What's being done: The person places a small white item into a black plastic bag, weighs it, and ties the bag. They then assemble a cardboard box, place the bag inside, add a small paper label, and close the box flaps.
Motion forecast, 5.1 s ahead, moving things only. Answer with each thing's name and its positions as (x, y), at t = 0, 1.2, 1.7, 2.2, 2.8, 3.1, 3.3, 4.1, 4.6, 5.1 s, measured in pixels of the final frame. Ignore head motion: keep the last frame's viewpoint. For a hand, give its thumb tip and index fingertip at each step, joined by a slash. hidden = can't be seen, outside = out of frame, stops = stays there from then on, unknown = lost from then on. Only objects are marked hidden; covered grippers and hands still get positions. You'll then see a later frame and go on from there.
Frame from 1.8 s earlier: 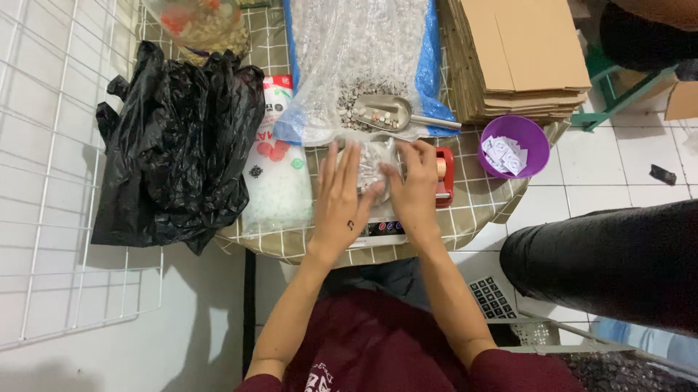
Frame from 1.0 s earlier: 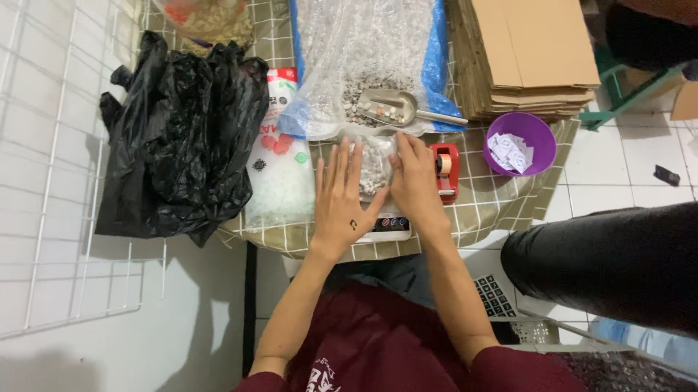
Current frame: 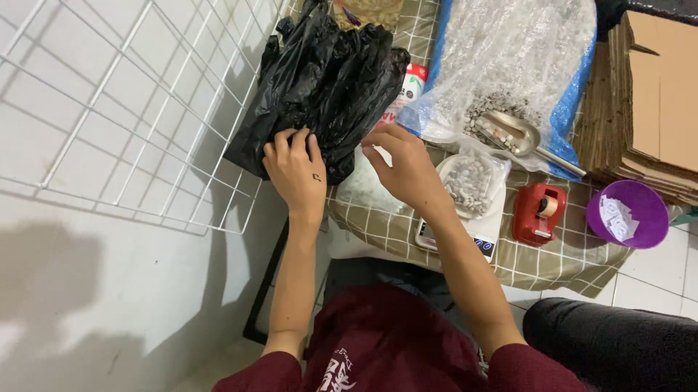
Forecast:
black plastic bag: (318, 103) (501, 155) (503, 153) (508, 163) (499, 165) (496, 173) (499, 179) (536, 143) (537, 124) (500, 123)
left hand: (310, 136)/(305, 133) (426, 158)/(421, 154) (414, 156)/(417, 154) (411, 168)/(411, 178) (399, 169)/(406, 168) (420, 192)/(427, 156) (438, 159)/(431, 140) (462, 84)/(464, 75) (466, 89)/(463, 79) (424, 137)/(414, 127)
right hand: (366, 150)/(360, 145) (554, 201)/(572, 178) (613, 207)/(619, 206) (599, 201)/(605, 216) (588, 208)/(600, 211) (545, 266)/(584, 200) (577, 228)/(581, 191) (655, 140)/(650, 126) (642, 120)/(596, 147) (551, 168)/(595, 160)

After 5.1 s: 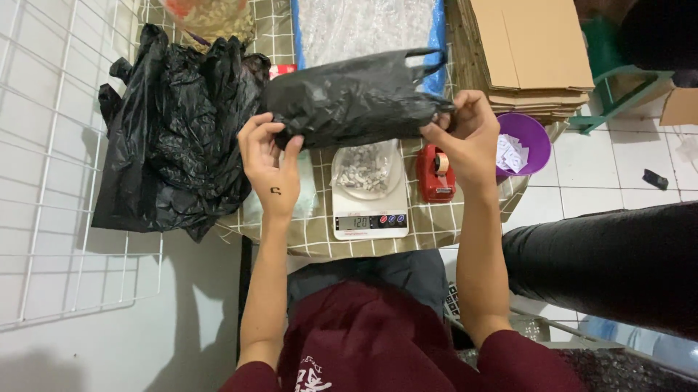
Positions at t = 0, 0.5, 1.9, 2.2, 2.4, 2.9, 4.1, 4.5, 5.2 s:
black plastic bag: (351, 101) (353, 126) (364, 142) (365, 141) (367, 141) (380, 141) (396, 162) (362, 148) (277, 115)
left hand: (294, 136)/(279, 129) (293, 170)/(293, 158) (314, 190)/(277, 166) (298, 180)/(286, 173) (304, 178)/(290, 176) (317, 179)/(300, 165) (335, 216)/(318, 197) (273, 159)/(243, 137) (190, 116)/(167, 88)
right hand: (420, 126)/(453, 107) (454, 137)/(459, 127) (467, 188)/(490, 171) (443, 193)/(427, 206) (414, 203)/(405, 211) (411, 209)/(408, 197) (448, 186)/(450, 191) (448, 146)/(461, 147) (383, 157)/(393, 169)

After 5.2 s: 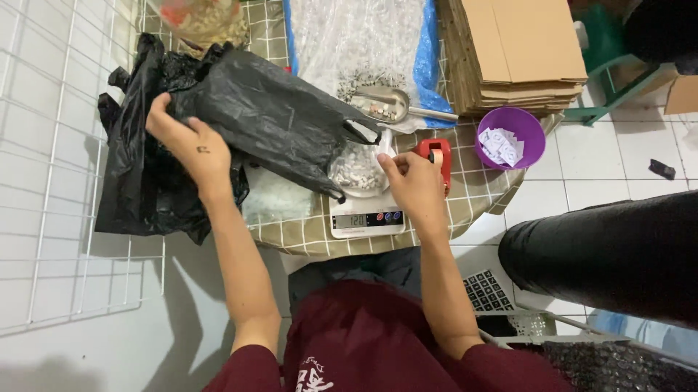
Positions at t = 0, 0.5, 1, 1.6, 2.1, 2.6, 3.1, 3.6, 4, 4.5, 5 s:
small clear pouch of white gravel: (359, 166) (361, 166) (406, 157) (371, 246) (387, 183) (400, 194) hidden hidden hidden hidden hidden
black plastic bag: (273, 118) (265, 110) (258, 107) (277, 107) (318, 105) (366, 107) (418, 139) (432, 144) (428, 143) (436, 128) (443, 149)
left hand: (187, 121)/(163, 95) (332, 169)/(312, 139) (298, 160)/(298, 157) (308, 156)/(324, 144) (326, 197)/(349, 156) (368, 198)/(407, 151) (442, 216)/(448, 209) (420, 273)/(452, 244) (392, 106)/(339, 78) (386, 75)/(383, 63) (426, 111)/(419, 105)
right hand: (378, 155)/(389, 167) (378, 152)/(383, 158) (434, 151)/(430, 155) (372, 216)/(352, 198) (401, 163)/(401, 131) (407, 159)/(395, 144) (429, 146)/(407, 145) (410, 137)/(393, 132) (435, 161)/(422, 155) (446, 167)/(433, 157) (464, 193)/(453, 181)

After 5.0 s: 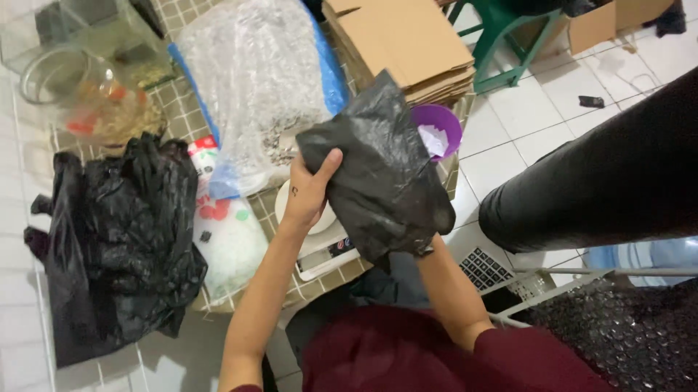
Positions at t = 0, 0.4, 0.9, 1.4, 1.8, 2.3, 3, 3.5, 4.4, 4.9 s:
black plastic bag: (376, 169) (356, 157) (320, 156) (292, 158) (271, 161) (274, 153) (318, 160) (316, 167) (313, 163) (311, 163)
left hand: (340, 148)/(335, 143) (309, 137)/(311, 141) (273, 129)/(275, 146) (250, 127)/(252, 132) (223, 146)/(253, 147) (243, 140)/(235, 129) (285, 148)/(249, 118) (284, 140)/(275, 128) (279, 137)/(288, 141) (289, 137)/(296, 140)
right hand: (411, 201)/(397, 194) (363, 161)/(346, 151) (340, 162)/(320, 152) (268, 170)/(261, 125) (258, 186)/(272, 134) (280, 173)/(293, 144) (320, 175)/(320, 136) (323, 190)/(321, 152) (330, 183)/(326, 167) (316, 176)/(322, 160)

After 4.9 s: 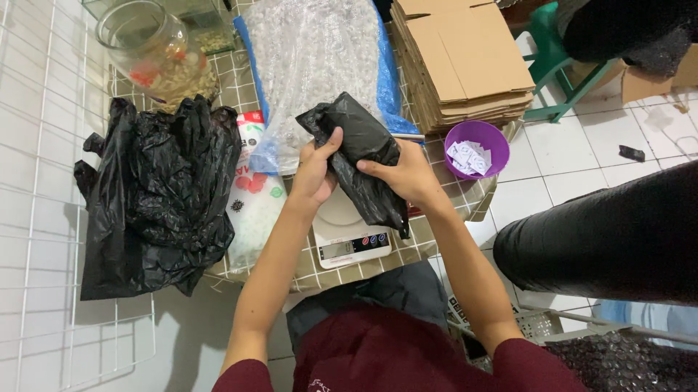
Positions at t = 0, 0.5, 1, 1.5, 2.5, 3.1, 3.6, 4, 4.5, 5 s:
black plastic bag: (356, 152) (359, 152) (348, 138) (334, 139) (355, 155) (423, 180) (397, 173) (365, 166) (343, 175) (344, 180)
left hand: (342, 122)/(345, 127) (340, 132)/(331, 146) (316, 113)/(343, 129) (331, 124)/(348, 117) (334, 118)/(370, 125) (431, 152)/(425, 160) (414, 155)/(401, 147) (362, 168)/(348, 160) (346, 174)/(331, 166) (339, 172)/(332, 170)
right hand: (359, 166)/(366, 152) (367, 162)/(373, 140) (374, 175)/(354, 134) (343, 191)/(337, 150) (375, 201)/(368, 194) (416, 197)/(417, 189) (398, 180)/(396, 160) (370, 160)/(365, 160) (354, 163)/(353, 150) (359, 174)/(362, 125)

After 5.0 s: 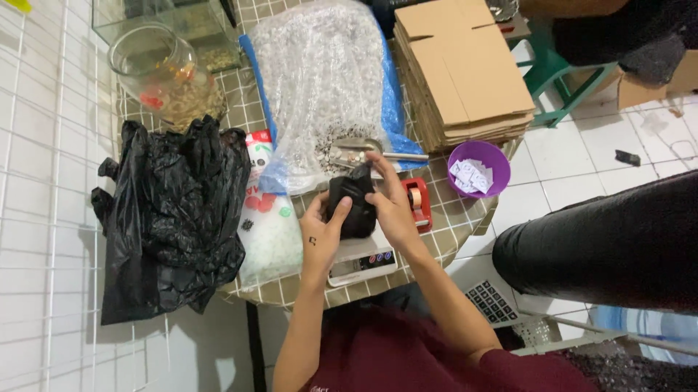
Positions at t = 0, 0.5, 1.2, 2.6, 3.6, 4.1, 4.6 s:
flat brown cardboard box: (465, 63) (465, 63) (465, 63) (465, 63) (470, 52) (495, 46) (381, 56)
left hand: (348, 195)/(340, 191) (343, 189)/(328, 184) (336, 198)/(317, 182) (363, 198)/(350, 184) (453, 115)/(440, 97) (451, 102)/(444, 81) (306, 118)/(303, 106)
right hand: (367, 197)/(370, 151) (351, 167)/(352, 172) (347, 169)/(353, 167) (466, 202)/(454, 202) (515, 89)/(528, 79) (544, 86)/(557, 86) (407, 120)/(410, 97)

